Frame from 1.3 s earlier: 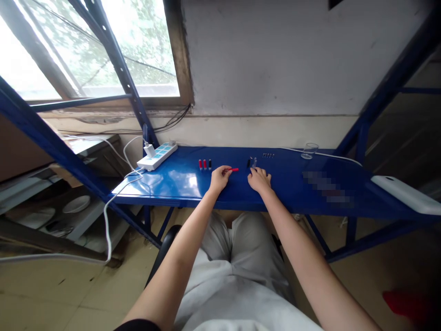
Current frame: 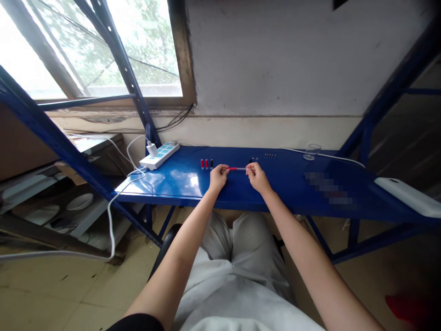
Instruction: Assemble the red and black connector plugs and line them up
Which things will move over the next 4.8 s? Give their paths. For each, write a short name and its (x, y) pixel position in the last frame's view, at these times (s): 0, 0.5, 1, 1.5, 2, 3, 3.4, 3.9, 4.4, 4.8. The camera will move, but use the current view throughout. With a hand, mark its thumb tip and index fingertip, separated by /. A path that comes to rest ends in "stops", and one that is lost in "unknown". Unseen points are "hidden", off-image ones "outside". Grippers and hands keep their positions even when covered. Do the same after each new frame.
red plug sleeve: (232, 169) (238, 170) (241, 171) (246, 166) (219, 163) stops
metal plug pin: (241, 168) hidden hidden hidden hidden hidden hidden hidden (216, 168) (216, 168)
left hand: (228, 170)/(229, 168) (234, 171)/(235, 168) (238, 173)/(237, 170) (243, 162)/(245, 162) (218, 159)/(220, 159) (215, 159)/(218, 160) (215, 159)/(218, 160) (225, 158)/(225, 155) (249, 166)/(250, 153) (251, 166)/(250, 162)
right hand: (248, 169)/(246, 168) (246, 170)/(243, 168) (247, 170)/(243, 169) (251, 169)/(246, 167) (249, 172)/(245, 168) (248, 172)/(246, 169) (248, 173)/(245, 169) (253, 172)/(250, 168) (260, 172)/(258, 168) (256, 173)/(254, 171)

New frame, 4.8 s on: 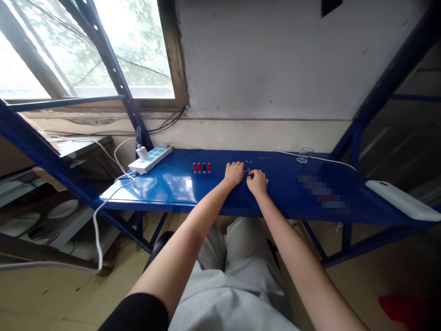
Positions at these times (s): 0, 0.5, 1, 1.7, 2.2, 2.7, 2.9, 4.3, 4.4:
black plug sleeve: (245, 170) (236, 174) (229, 172) (228, 173) (228, 172) (234, 174) (236, 176) (214, 168) (214, 168)
metal plug pin: (248, 166) (248, 166) (248, 166) (239, 171) (239, 171) (239, 173) hidden (215, 172) (215, 172)
left hand: (245, 170)/(244, 165) (233, 174)/(233, 173) (227, 174)/(226, 173) (227, 175)/(225, 173) (227, 174)/(225, 172) (233, 177)/(231, 175) (234, 177)/(232, 175) (215, 166)/(216, 164) (215, 166)/(216, 164)
right hand: (250, 177)/(248, 175) (243, 174)/(245, 170) (243, 172)/(244, 169) (246, 168)/(247, 170) (247, 167)/(248, 170) (241, 171)/(241, 172) stops

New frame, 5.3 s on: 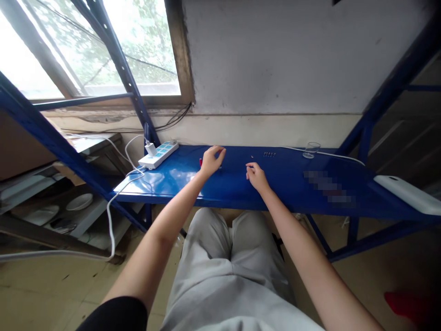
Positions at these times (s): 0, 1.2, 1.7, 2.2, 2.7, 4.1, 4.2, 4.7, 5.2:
left hand: (224, 151)/(225, 153) (219, 170)/(219, 177) (218, 169)/(219, 176) (213, 167)/(216, 173) (213, 167)/(215, 174) (224, 163)/(226, 165) (226, 164)/(227, 165) (226, 165)/(225, 170) (223, 163)/(223, 173)
right hand: (247, 168)/(245, 167) (248, 168)/(246, 171) (248, 168)/(246, 172) (231, 173)/(231, 170) (218, 170)/(222, 168) (234, 163)/(234, 173) stops

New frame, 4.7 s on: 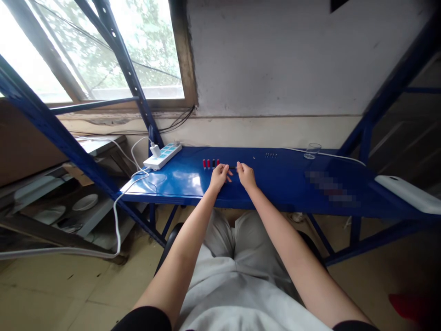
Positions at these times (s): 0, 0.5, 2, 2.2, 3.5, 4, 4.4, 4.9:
metal plug pin: hidden hidden (235, 166) (236, 166) (227, 162) (227, 165) hidden hidden
right hand: (238, 163)/(238, 172) (236, 164)/(237, 173) (239, 163)/(238, 173) (239, 164)/(239, 173) (231, 168)/(232, 171) (229, 172)/(227, 172) (230, 173)/(228, 171) (235, 165)/(237, 168)

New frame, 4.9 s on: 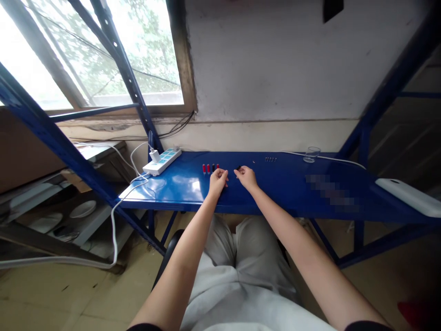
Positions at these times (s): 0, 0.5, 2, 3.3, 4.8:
black plug sleeve: (238, 168) (244, 164) (249, 165) stops
left hand: (228, 171)/(226, 175) (229, 172)/(228, 178) (229, 173)/(229, 179) (217, 171)/(219, 175) (223, 170)/(216, 163)
right hand: (235, 170)/(236, 173) (243, 168)/(245, 168) (250, 170)/(250, 170) (251, 172)/(253, 170) (248, 173)/(246, 170)

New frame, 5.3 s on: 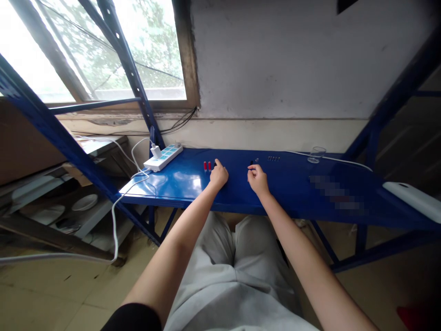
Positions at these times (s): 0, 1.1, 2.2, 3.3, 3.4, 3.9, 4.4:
left hand: (225, 168)/(218, 160) (229, 167)/(231, 168) (231, 167)/(231, 168) (227, 165)/(227, 169) (226, 165)/(226, 169) (234, 169)/(232, 172) (233, 168)/(232, 171)
right hand: (250, 171)/(247, 169) (245, 170)/(244, 170) (239, 167)/(239, 175) (236, 171)/(236, 169) (237, 171)/(235, 170) (237, 170)/(236, 170) (233, 174)/(233, 173)

